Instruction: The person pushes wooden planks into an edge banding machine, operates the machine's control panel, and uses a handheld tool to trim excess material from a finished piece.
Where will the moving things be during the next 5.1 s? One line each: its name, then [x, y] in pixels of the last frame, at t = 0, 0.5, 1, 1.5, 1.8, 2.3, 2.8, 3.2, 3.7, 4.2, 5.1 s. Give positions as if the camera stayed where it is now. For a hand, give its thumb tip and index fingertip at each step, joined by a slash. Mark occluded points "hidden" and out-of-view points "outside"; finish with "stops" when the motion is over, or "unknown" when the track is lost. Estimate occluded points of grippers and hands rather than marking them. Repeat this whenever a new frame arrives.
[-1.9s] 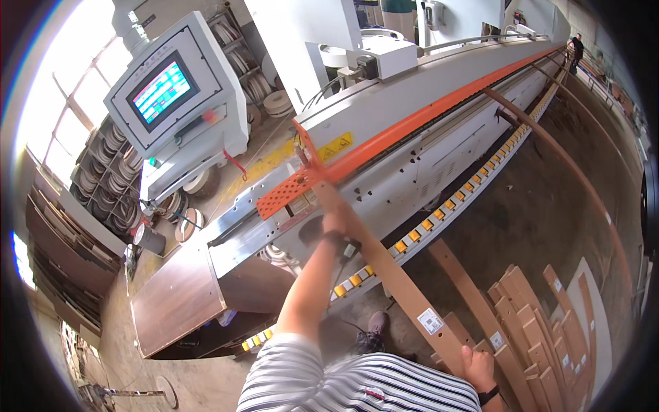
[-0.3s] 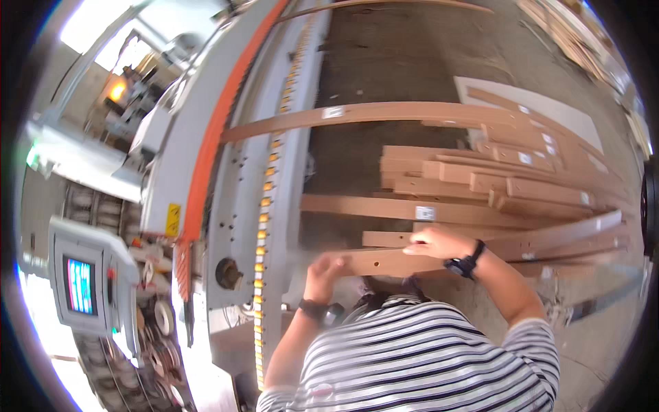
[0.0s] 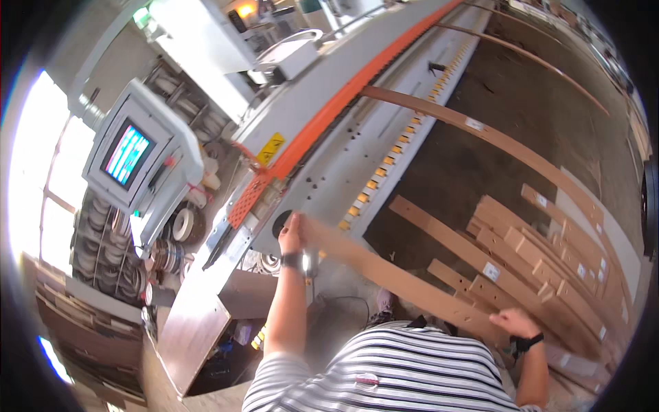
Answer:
long wooden plank with drilled holes: [432, 299] [321, 269] [278, 250] [284, 225] [327, 206] [478, 118] stops
wooden plank with green sticker: hidden hidden hidden hidden hidden [537, 351] [525, 354] [502, 329] [391, 267] [291, 284] [180, 381]
left hand: [298, 214]/[300, 219] [288, 205]/[289, 217] [282, 199]/[287, 215] [284, 193]/[290, 208] [299, 170]/[302, 186] [322, 187]/[315, 177] [407, 284]/[407, 283] [426, 279]/[428, 279] [295, 219]/[293, 212] [274, 262]/[287, 249] outside
right hand: [492, 317]/[502, 321] [448, 305]/[460, 313] [435, 303]/[445, 310] [443, 295]/[453, 305] [457, 271]/[468, 282] [470, 318]/[473, 307] [483, 337]/[487, 327] [440, 304]/[449, 287] [458, 308]/[467, 291] [421, 299]/[423, 276] [154, 174]/[156, 168]

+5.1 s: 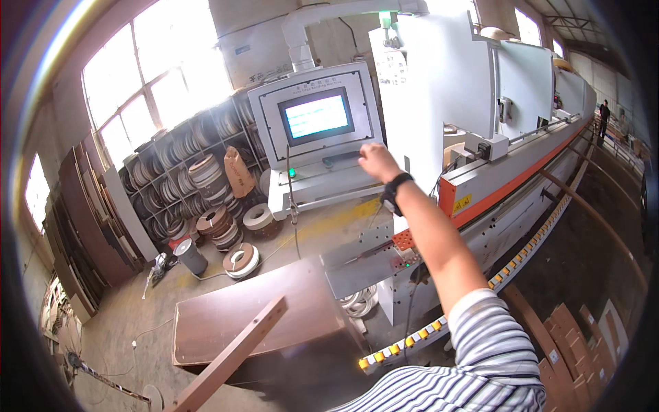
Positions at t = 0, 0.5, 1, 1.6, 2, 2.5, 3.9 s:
wooden plank with green sticker: [229, 360] [229, 351] [229, 340] [225, 332] [226, 337] [225, 332] [214, 327]
black utility knife: [342, 158] [345, 161] [381, 137] [307, 318] [319, 350] [304, 353] [305, 352]
right hand: [361, 155]/[364, 151] [340, 160]/[339, 155] [376, 140]/[378, 136] [309, 346]/[318, 336] [318, 359]/[323, 353] [303, 357]/[312, 356] [303, 356]/[313, 357]

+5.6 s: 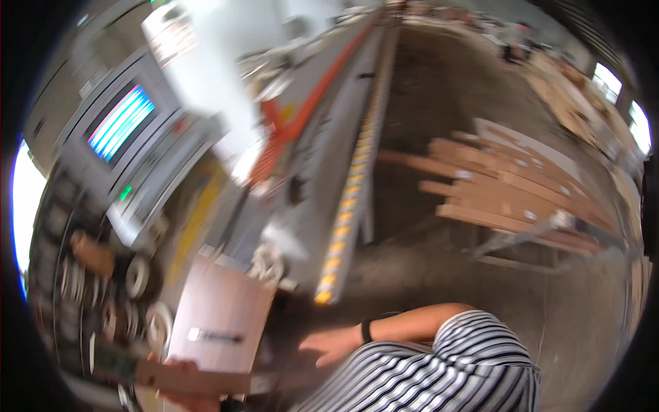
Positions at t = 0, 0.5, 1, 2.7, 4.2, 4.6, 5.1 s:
wooden plank with green sticker: [185, 379] [375, 245] [367, 206] [408, 60] stops
medium wooden plank with white label: hidden hidden hidden hidden [383, 183] [354, 180] [344, 183]
left hand: [179, 379]/[159, 359] [254, 218]/[236, 216] [306, 191]/[307, 190] [315, 132]/[312, 135] [307, 176]/[311, 179] [307, 174]/[307, 178] [305, 177]/[301, 187]
right hand: [322, 362]/[301, 345] [445, 254]/[442, 240] [448, 225]/[449, 210] [458, 174]/[457, 165] [443, 197]/[438, 178] [413, 199]/[406, 181] [400, 198]/[393, 179]

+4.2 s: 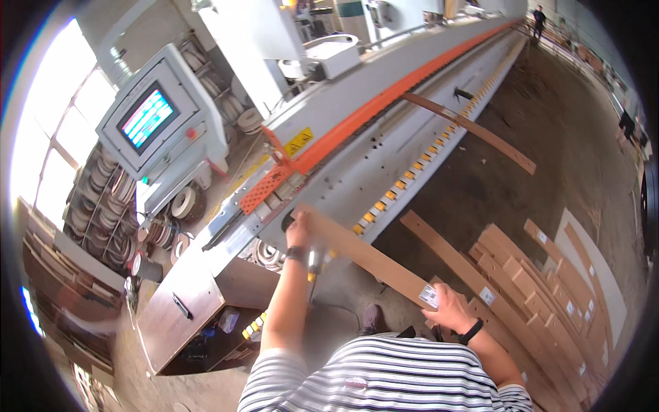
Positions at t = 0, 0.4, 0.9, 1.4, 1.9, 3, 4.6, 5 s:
medium wooden plank with white label: [371, 260] [346, 240] [335, 237] [365, 219] [486, 79] stops
medium wooden plank with white label: hidden hidden hidden hidden [542, 298] [393, 268] [366, 199] [478, 159]
left hand: [306, 211]/[313, 213] [312, 205]/[315, 207] [312, 206]/[308, 212] [332, 183]/[331, 190] [348, 209]/[345, 200] [315, 214]/[321, 219] [313, 182]/[314, 181] [345, 207]/[340, 200]
right hand: [426, 310]/[437, 285] [384, 298]/[394, 272] [371, 289]/[382, 262] [396, 263]/[406, 238] [521, 296]/[529, 285] [443, 315]/[454, 296] [402, 245]/[411, 222] [527, 318]/[535, 309]

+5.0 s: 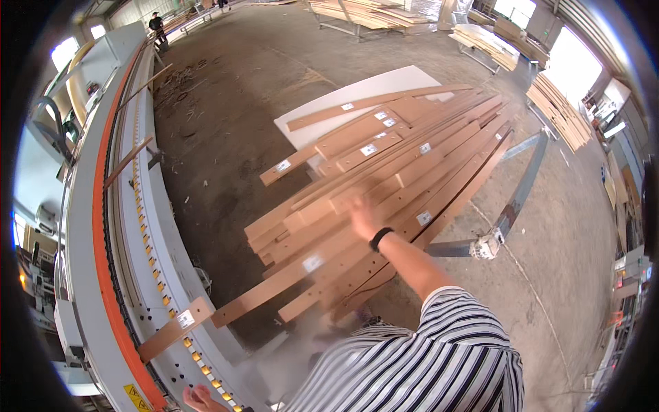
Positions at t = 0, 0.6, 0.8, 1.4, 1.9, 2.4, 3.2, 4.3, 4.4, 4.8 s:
short wooden plank with white label: hidden [420, 182] [367, 182] outside outside outside [150, 371] [113, 274] stops
wooden plank with holes and label: hidden hidden hidden hidden hidden hidden [388, 178] [395, 179] [402, 175] [382, 242]
left hand: [196, 389]/[190, 388] [255, 380]/[246, 374] [257, 357]/[258, 353] [210, 403]/[209, 397] outside/[210, 409] [205, 406]/[206, 401] [163, 374]/[166, 371] [278, 365]/[277, 360] [281, 363]/[279, 359] [297, 327]/[304, 321]
right hand: [354, 211]/[348, 199] [409, 185]/[416, 185] [374, 219]/[383, 219] [270, 355]/[268, 353] [275, 348]/[277, 347] [274, 342]/[277, 342] [333, 251]/[332, 244] [356, 199]/[353, 190] [361, 199]/[360, 193] [343, 260]/[335, 255]

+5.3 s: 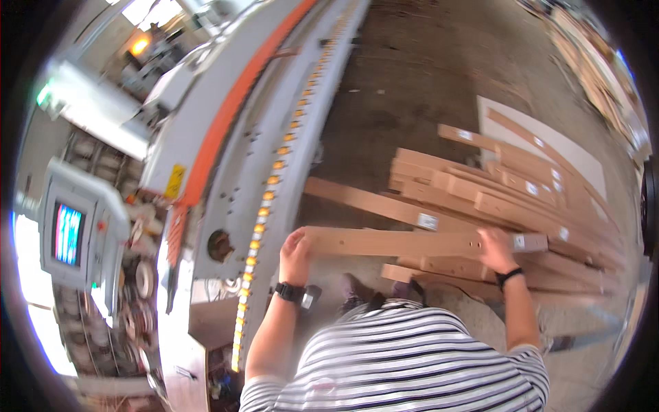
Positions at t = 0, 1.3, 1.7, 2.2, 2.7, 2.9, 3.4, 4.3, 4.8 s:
wooden plank with holes and label: [422, 244] [232, 246] [246, 225] [347, 130] stops
long wooden plank with white label: [428, 221] [428, 221] [428, 221] [428, 221] [448, 234] [449, 246] [347, 272] [306, 259] [313, 255]
left hand: [306, 235]/[307, 228] [216, 215]/[225, 225] [233, 201]/[233, 206] [237, 196]/[231, 190] [314, 245]/[318, 242] [309, 230]/[316, 227] [232, 233]/[240, 234] [215, 219]/[225, 230] [217, 219]/[229, 229]
right hand: [478, 251]/[477, 231] [330, 277]/[336, 252] [337, 256]/[342, 230] [385, 241]/[382, 232] [462, 241]/[462, 226] [471, 258]/[471, 238] [462, 283]/[477, 286] [410, 274]/[432, 276] [414, 273]/[434, 275]

